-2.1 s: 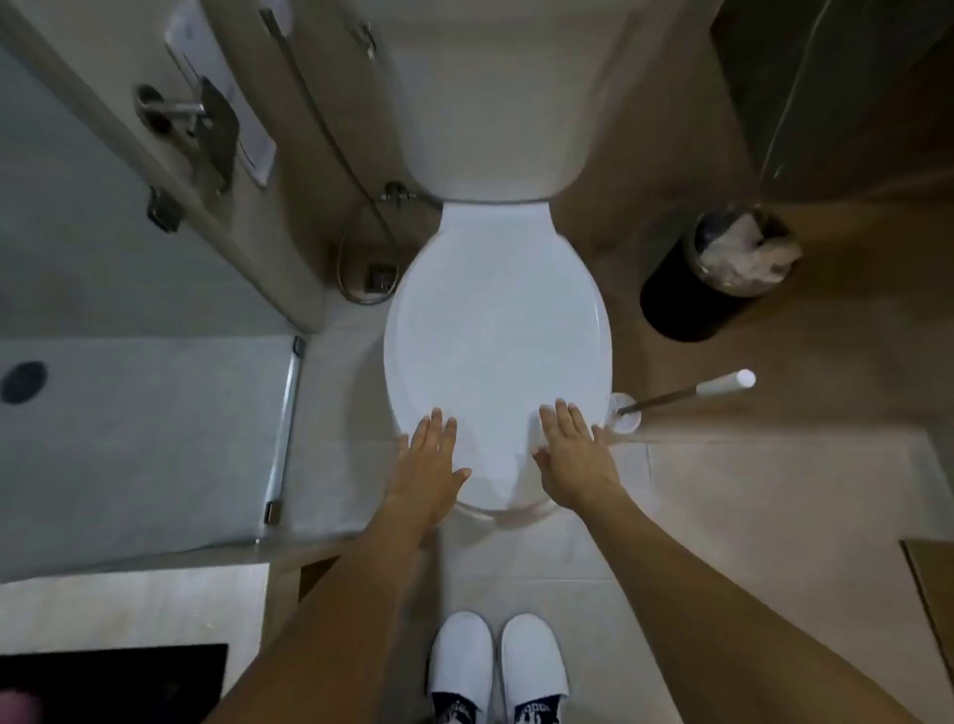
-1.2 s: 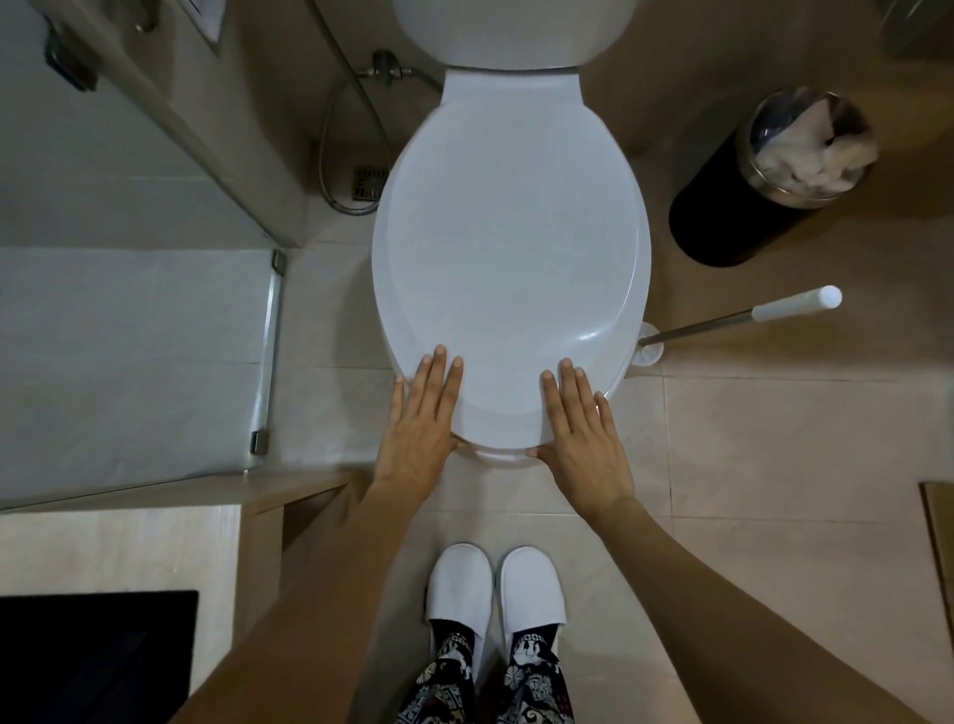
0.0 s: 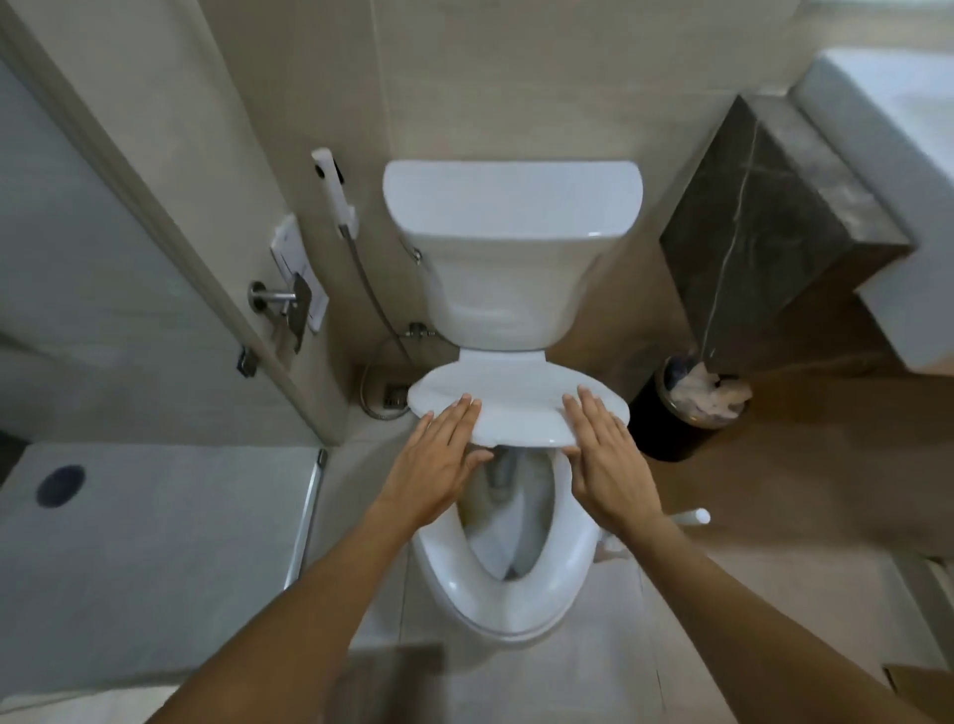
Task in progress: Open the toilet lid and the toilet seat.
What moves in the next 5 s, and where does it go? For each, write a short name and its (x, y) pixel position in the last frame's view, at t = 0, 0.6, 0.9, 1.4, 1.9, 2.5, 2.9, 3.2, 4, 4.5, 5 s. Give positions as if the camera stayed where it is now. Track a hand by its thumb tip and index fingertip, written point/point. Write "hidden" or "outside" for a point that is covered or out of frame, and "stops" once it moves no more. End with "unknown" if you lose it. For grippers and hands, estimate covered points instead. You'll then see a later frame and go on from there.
white toilet lid: (517, 400) (522, 285) (519, 272) (519, 270) (521, 284) stops
white toilet seat: (507, 530) (507, 530) (507, 530) (507, 530) (507, 530) (507, 530) (507, 530) (507, 530) (505, 487) (507, 488) (516, 467)
left hand: (492, 446)/(475, 405) (507, 261)/(481, 212) (505, 224)/(483, 184) (502, 214)/(480, 174) (497, 247)/(476, 199) (462, 467)/(442, 420) (481, 583)/(462, 539) (488, 630)/(473, 579) (471, 625)/(468, 566) (467, 621)/(473, 568) (487, 552)/(479, 502)
right hand: (563, 440)/(570, 397) (566, 225)/(572, 199) (563, 215)/(570, 179) (555, 207)/(567, 171) (560, 247)/(580, 205) (550, 452)/(563, 411) (548, 572)/(555, 533) (538, 602)/(540, 564) (531, 635)/(537, 574) (544, 625)/(542, 575) (549, 549)/(562, 513)

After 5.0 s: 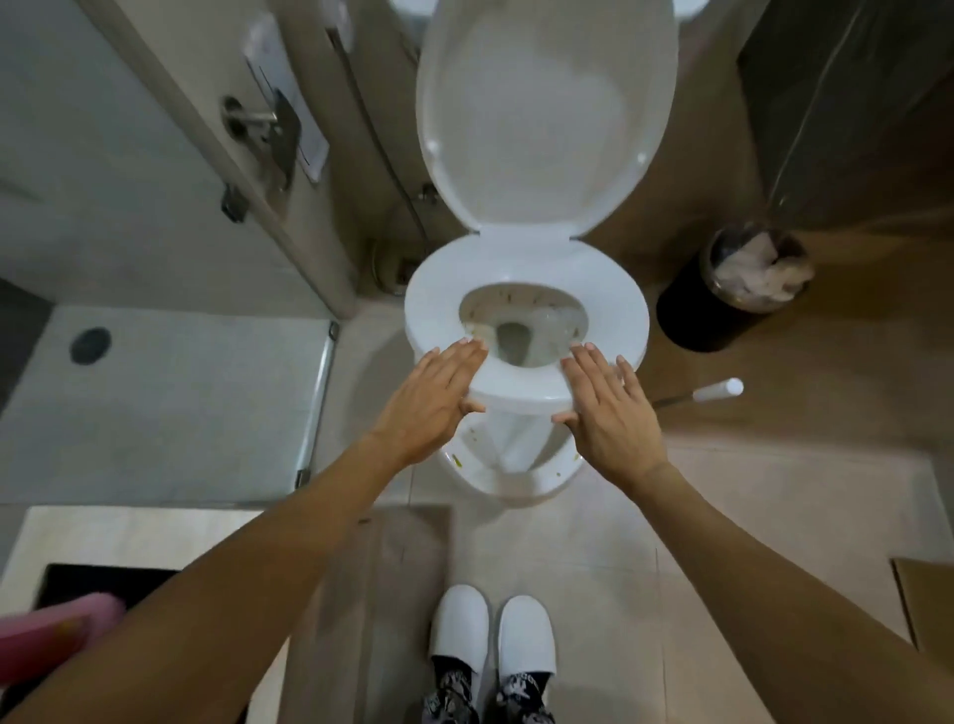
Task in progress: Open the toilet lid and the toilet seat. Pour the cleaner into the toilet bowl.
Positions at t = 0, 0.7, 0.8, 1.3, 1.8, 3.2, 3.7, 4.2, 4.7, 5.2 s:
white toilet seat: (525, 322) (542, 192) (542, 179) (539, 154) (537, 158) (531, 181) stops
pink cleaner bottle: (52, 634) (52, 634) (52, 634) (52, 634) (52, 634) (52, 634) (52, 634) (52, 634) (52, 634) (65, 608)
left hand: (483, 400)/(478, 352) (498, 81)/(483, 21) (501, 44)/outside outside outside (46, 322)/outside outside outside outside outside
right hand: (551, 400)/(572, 370) (611, 67)/(635, 18) (616, 32)/outside outside outside (242, 95)/(250, 16) outside outside outside outside

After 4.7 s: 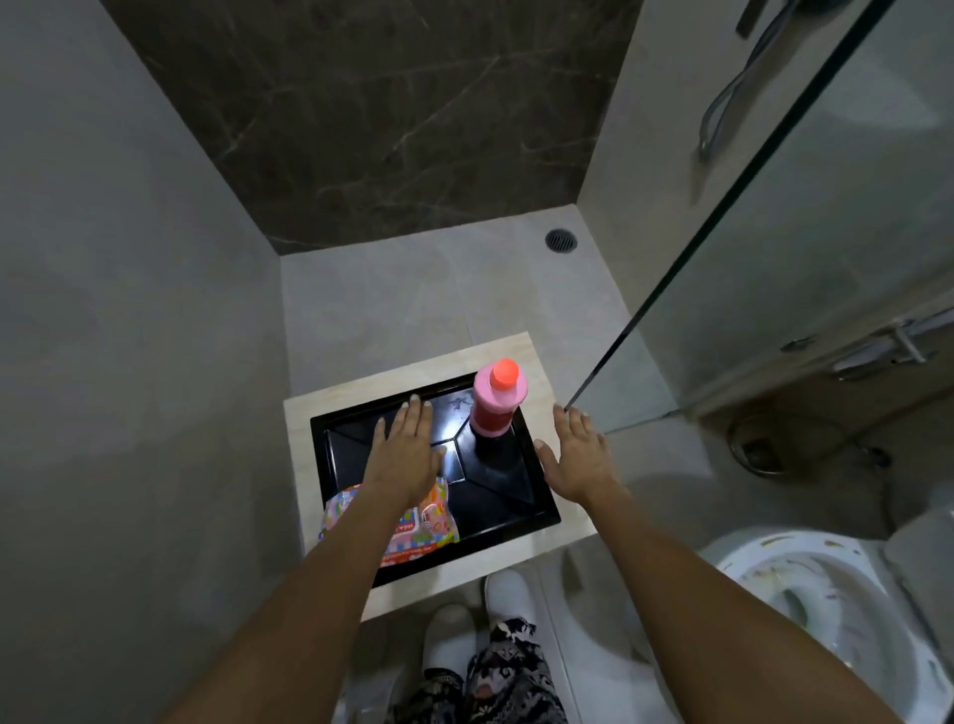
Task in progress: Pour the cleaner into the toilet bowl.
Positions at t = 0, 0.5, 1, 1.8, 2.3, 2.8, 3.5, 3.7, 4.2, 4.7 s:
pink cleaner bottle: (496, 402) (503, 399) (456, 384) (558, 465) (707, 566) (856, 673) outside outside (865, 706) (858, 677)
orange bottle cap: (505, 373) (505, 373) (427, 357) (515, 438) (665, 499) (886, 617) outside (884, 620) (794, 624) (792, 609)
left hand: (442, 439)/(425, 395) (495, 384)/(502, 337) (419, 359)/(421, 337) (503, 443)/(517, 412) (683, 521)/(661, 455) (832, 610)/(870, 584) (913, 649)/(928, 629) (842, 621)/(857, 599) (762, 627)/(779, 610) (762, 613)/(779, 597)
right hand: (541, 439)/(561, 400) (491, 419)/(521, 380) (438, 402)/(463, 360) (525, 484)/(545, 429) (667, 575)/(698, 505) (782, 664)/(856, 609) outside/(937, 698) outside/(918, 715) (818, 686)/(876, 684) (827, 657)/(865, 661)

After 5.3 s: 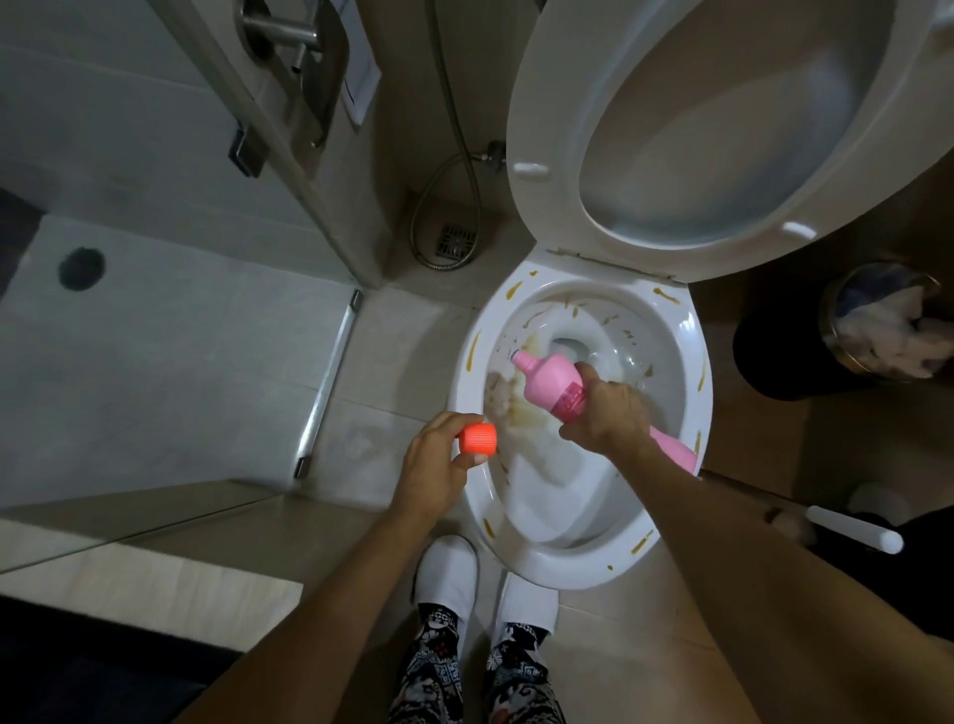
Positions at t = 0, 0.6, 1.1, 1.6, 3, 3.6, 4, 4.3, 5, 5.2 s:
pink cleaner bottle: (593, 411) (634, 536) (727, 566) (741, 475) (600, 421) (622, 445) (611, 462) (604, 463) (577, 457) (575, 457)
orange bottle cap: (479, 439) (490, 442) (527, 470) (524, 467) (466, 406) (510, 384) (545, 408) (562, 423) (543, 416) (546, 419)
left hand: (478, 458)/(482, 418) (491, 459)/(491, 421) (526, 489)/(529, 449) (524, 484)/(525, 447) (469, 425)/(465, 389) (512, 403)/(517, 356) (537, 422)/(562, 374) (564, 456)/(588, 369) (558, 426)/(546, 381) (559, 443)/(560, 369)
right hand: (565, 430)/(577, 375) (606, 553)/(600, 490) (680, 579)/(690, 511) (692, 482)/(724, 442) (570, 437)/(586, 379) (571, 463)/(612, 383) (559, 487)/(602, 390) (558, 488)/(605, 396) (532, 484)/(589, 391) (533, 487)/(583, 400)

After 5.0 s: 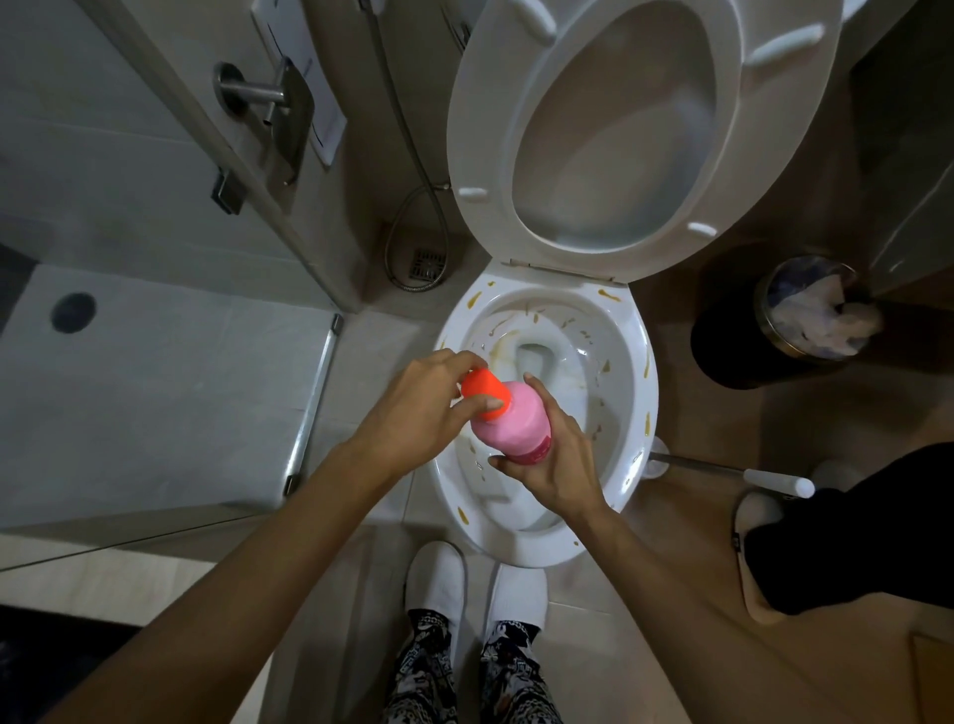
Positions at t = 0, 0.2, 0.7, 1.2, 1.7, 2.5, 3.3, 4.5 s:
pink cleaner bottle: (525, 431) (524, 434) (505, 435) (352, 497) outside outside outside outside
orange bottle cap: (484, 391) (486, 393) (462, 401) (287, 464) outside outside outside outside
left hand: (496, 397)/(486, 363) (498, 411)/(496, 351) (486, 401)/(470, 348) (318, 471)/(292, 400) outside outside outside outside
right hand: (488, 459)/(531, 374) (490, 462)/(528, 384) (475, 466)/(515, 378) (368, 527)/(390, 398) outside/(35, 612) outside outside outside

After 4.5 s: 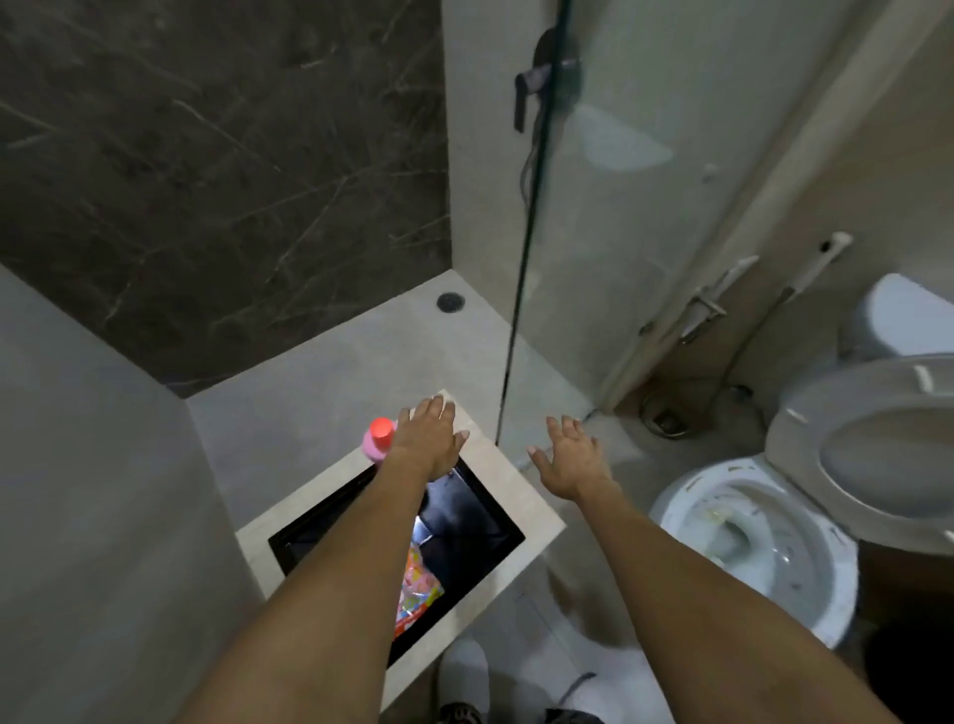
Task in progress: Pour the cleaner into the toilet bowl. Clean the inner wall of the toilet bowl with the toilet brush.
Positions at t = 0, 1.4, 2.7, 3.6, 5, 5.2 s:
white-handled toilet brush: (884, 711) (884, 711) (884, 711) outside (814, 550) (801, 548)
left hand: (463, 427)/(448, 397) (915, 507)/(906, 474) outside outside outside outside
right hand: (532, 443)/(554, 412) outside (928, 721)/(940, 715) outside (819, 603)/(809, 598) (802, 599)/(798, 595)

